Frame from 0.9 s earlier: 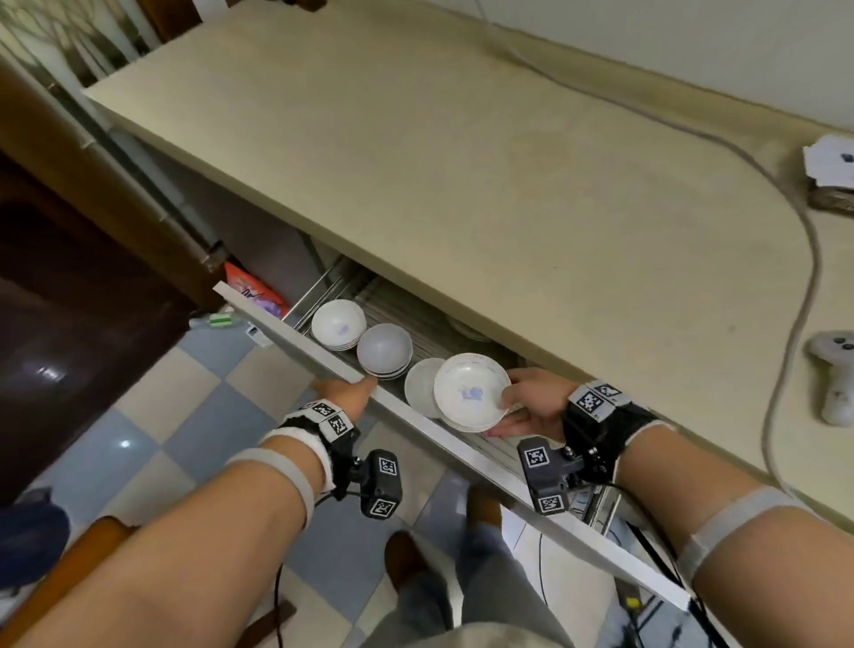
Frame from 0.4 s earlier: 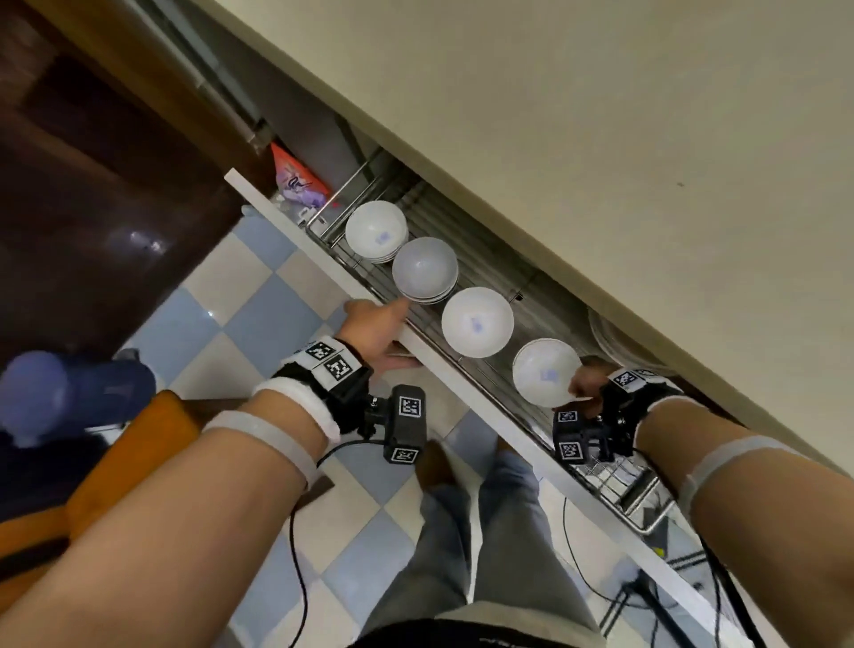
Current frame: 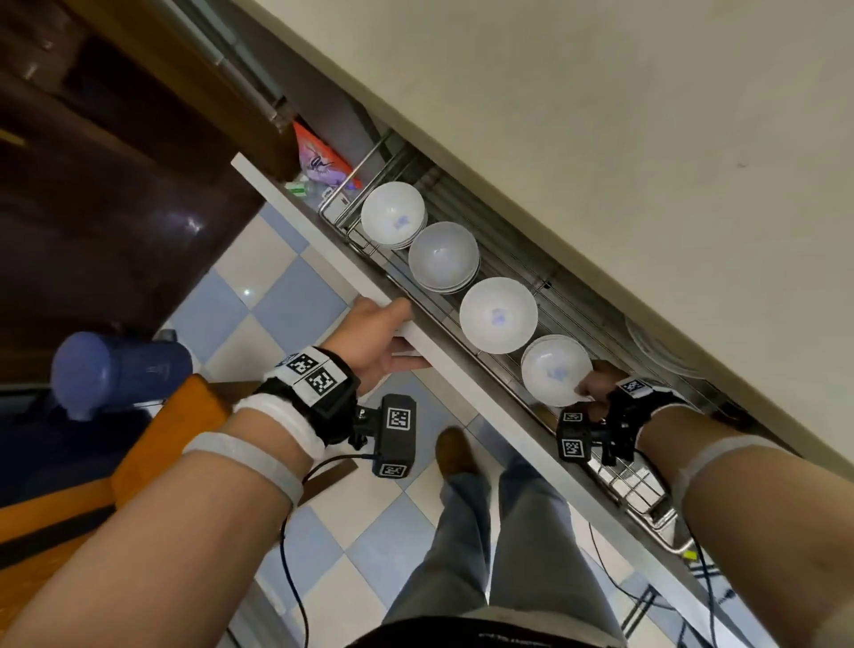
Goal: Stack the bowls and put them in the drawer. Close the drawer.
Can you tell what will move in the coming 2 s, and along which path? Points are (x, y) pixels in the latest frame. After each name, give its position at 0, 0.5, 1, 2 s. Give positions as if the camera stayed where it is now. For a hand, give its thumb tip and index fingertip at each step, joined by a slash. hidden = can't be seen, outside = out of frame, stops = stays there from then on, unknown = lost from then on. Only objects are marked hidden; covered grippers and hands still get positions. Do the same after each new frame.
stack of white bowls with blue motif: (556, 369) (563, 371) (543, 383) hidden
gray drawer with wire dish rack: (470, 371) (470, 368) (464, 353) (532, 280)
left hand: (412, 317)/(417, 319) (417, 318)/(426, 319) (420, 300)/(416, 297) (458, 217)/(469, 204)
right hand: (587, 396)/(577, 381) (599, 383)/(600, 382) (616, 463)/(588, 464) (655, 403)/(674, 376)

